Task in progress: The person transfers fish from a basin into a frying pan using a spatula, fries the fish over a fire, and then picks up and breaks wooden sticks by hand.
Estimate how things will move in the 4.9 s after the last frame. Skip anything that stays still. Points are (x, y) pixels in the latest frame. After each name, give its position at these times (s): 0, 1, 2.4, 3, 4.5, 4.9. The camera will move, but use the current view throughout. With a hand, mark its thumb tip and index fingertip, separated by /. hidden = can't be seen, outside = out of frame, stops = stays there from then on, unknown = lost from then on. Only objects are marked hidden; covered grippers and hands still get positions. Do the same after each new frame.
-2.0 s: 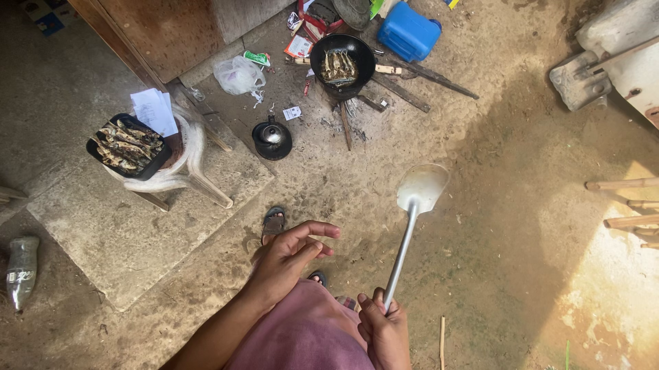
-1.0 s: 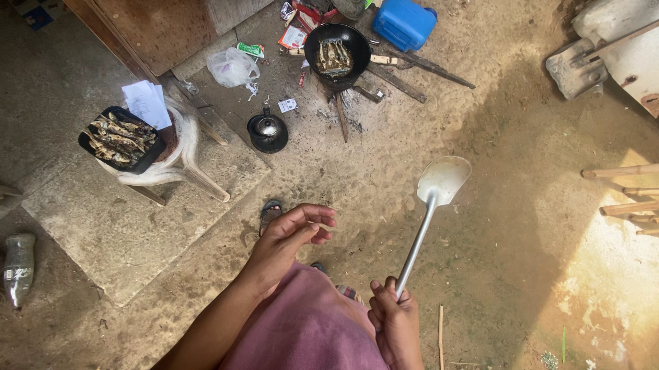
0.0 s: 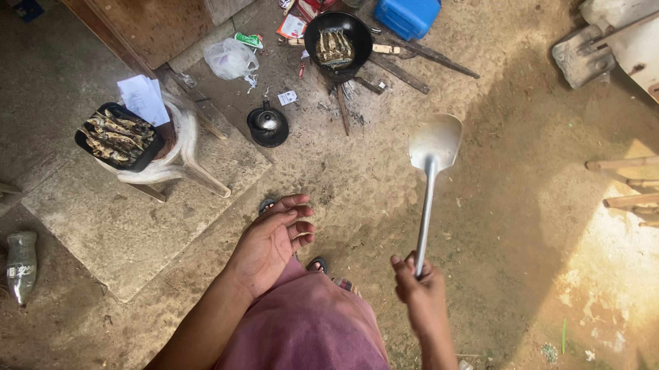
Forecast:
metal spatula: (429, 190) (360, 32) (333, 28) (332, 30) (332, 33) (332, 37)
left hand: (292, 214)/(306, 201) (262, 76)/(272, 76) (305, 41)/(310, 41) (304, 46)/(309, 47) (293, 39)/(298, 42) (291, 40)/(297, 42)
right hand: (396, 263)/(407, 281) (369, 66)/(374, 54) (339, 37)/(338, 33) (337, 39)/(336, 38) (341, 41)/(337, 41) (341, 46)/(337, 44)

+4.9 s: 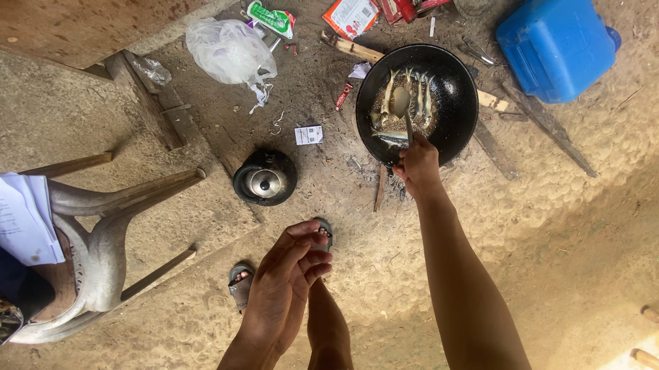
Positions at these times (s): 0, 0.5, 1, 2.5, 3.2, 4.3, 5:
metal spatula: (407, 121) (411, 128) (436, 187) outside outside outside outside
left hand: (306, 239)/(320, 230) (308, 242)/(322, 232) (302, 300)/(320, 280) outside outside outside outside
right hand: (415, 152)/(410, 133) (422, 157)/(411, 142) (434, 231)/(420, 220) outside outside outside outside/(25, 347)

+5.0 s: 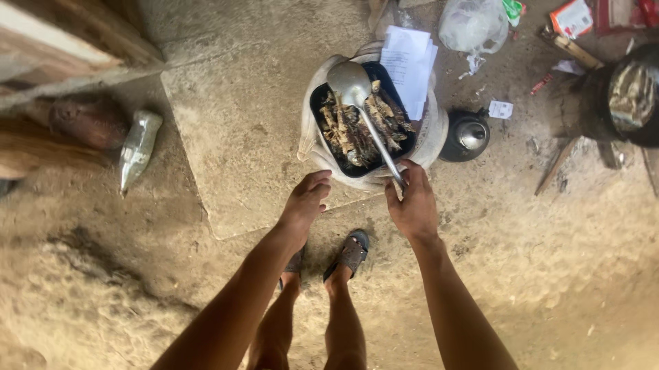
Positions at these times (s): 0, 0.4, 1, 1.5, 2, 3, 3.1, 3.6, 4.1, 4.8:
left hand: (326, 185)/(328, 173) (396, 245)/(411, 251) outside outside outside outside outside outside outside outside
right hand: (389, 185)/(404, 162) (404, 231)/(439, 200) outside outside outside outside outside outside outside outside

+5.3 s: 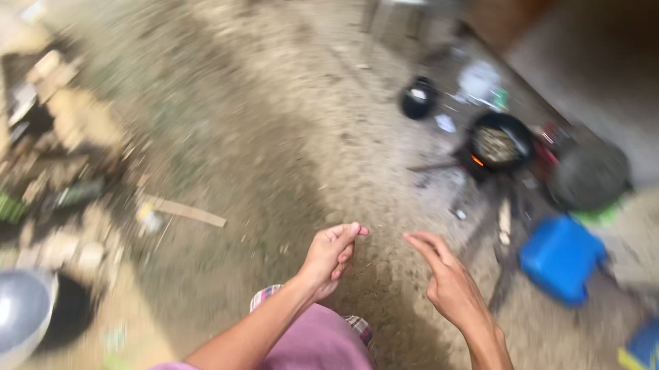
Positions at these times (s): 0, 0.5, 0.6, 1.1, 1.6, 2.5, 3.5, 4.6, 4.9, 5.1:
left hand: (354, 224)/(363, 229) outside outside outside outside outside outside outside outside outside
right hand: (442, 275)/(406, 238) outside outside outside outside outside outside outside outside outside

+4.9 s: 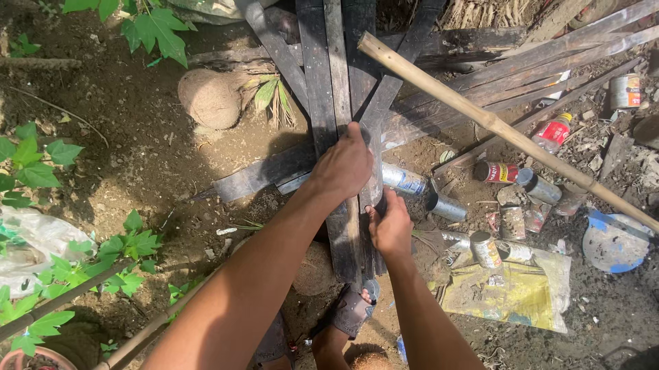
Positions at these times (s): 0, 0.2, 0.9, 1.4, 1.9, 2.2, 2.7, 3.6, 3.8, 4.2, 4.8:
narrow dark wooden slat: (396, 72) (394, 77) (316, 108) (294, 121) (348, 137) (350, 135) (355, 136) (346, 152) (346, 153) (326, 162) (300, 275)
wide dark wooden slat: (371, 164) (372, 168) (370, 151) (374, 145) (376, 159) (379, 164) (386, 162) (391, 168) (402, 171) (460, 188) (409, 343)
left hand: (364, 148)/(353, 137) (368, 139)/(352, 125) (320, 113)/(314, 135) (288, 232)/(290, 230) (340, 225)/(334, 208) (345, 226)/(329, 193) (348, 223)/(333, 189) (361, 234)/(337, 231) (361, 233)/(338, 232) (321, 237)/(302, 232) (300, 315)/(314, 314)
right hand: (378, 213)/(382, 191) (372, 212)/(382, 191) (372, 212)/(387, 192) (371, 224)/(389, 209) (375, 234)/(399, 171) (378, 234)/(402, 167) (386, 232)/(410, 150) (389, 218)/(417, 141) (402, 212)/(424, 140) (441, 199)/(451, 126) outside

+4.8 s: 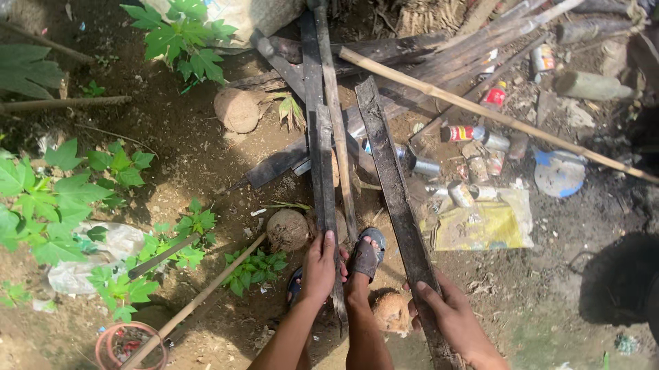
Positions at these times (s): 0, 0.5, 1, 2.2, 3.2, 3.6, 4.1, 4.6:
narrow dark wooden slat: (327, 211) (421, 342) outside outside outside outside outside outside
wide dark wooden slat: (402, 221) outside outside outside outside outside outside outside
left hand: (332, 233)/(341, 237) (407, 367)/outside outside outside outside outside outside outside
right hand: (420, 285)/(410, 284) outside outside outside outside outside outside outside

